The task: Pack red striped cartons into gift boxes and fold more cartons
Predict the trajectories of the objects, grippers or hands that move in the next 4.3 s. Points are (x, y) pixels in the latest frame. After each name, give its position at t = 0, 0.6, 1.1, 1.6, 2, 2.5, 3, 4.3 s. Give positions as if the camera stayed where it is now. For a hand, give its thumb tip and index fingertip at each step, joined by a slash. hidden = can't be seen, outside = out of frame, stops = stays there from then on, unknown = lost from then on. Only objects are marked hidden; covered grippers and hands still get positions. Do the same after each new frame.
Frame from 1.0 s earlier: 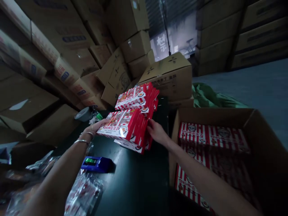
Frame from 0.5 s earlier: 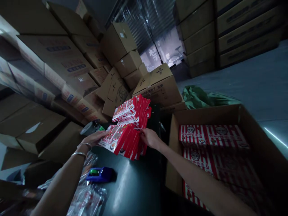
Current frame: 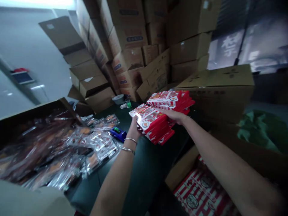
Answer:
bunch of red striped cartons: (152, 121) (124, 174) (122, 175) (122, 178) (121, 178) (123, 174) (120, 177) (122, 198)
red striped gift box with white lid: (32, 201) (32, 201) (32, 201) (32, 201) (32, 201) (32, 201) (32, 201) outside
left hand: (136, 116)/(141, 120) (110, 173)/(108, 168) (107, 179)/(106, 168) (103, 182)/(103, 171) (110, 178)/(105, 167) unknown
right hand: (158, 109)/(158, 115) (135, 168)/(137, 163) unknown

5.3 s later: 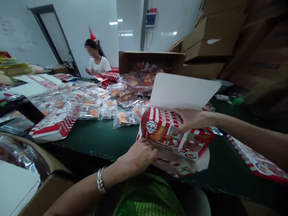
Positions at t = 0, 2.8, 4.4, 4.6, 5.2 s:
bunch of red striped cartons: (176, 133) hidden (155, 143) stops
bunch of red striped cartons: hidden outside (283, 162) outside (269, 159)
red striped gift box with white lid: (178, 132) hidden (160, 129) stops
left hand: (154, 152)/(152, 156) outside/(281, 140) unknown
right hand: (174, 131)/(167, 116) outside outside/(281, 161) outside/(285, 161) (256, 145)/(262, 146)

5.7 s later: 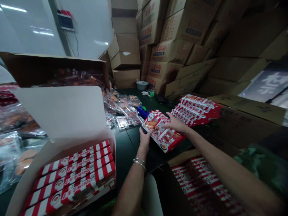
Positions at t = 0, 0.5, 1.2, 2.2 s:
bunch of red striped cartons: (163, 130) (166, 136) (161, 137) (168, 151)
left hand: (154, 129)/(145, 124) (162, 147)/(148, 122) (157, 140)/(148, 128) outside/(162, 182)
right hand: (160, 126)/(166, 113) (172, 149)/(167, 130) (170, 138)/(161, 127) (174, 145)/(164, 128)

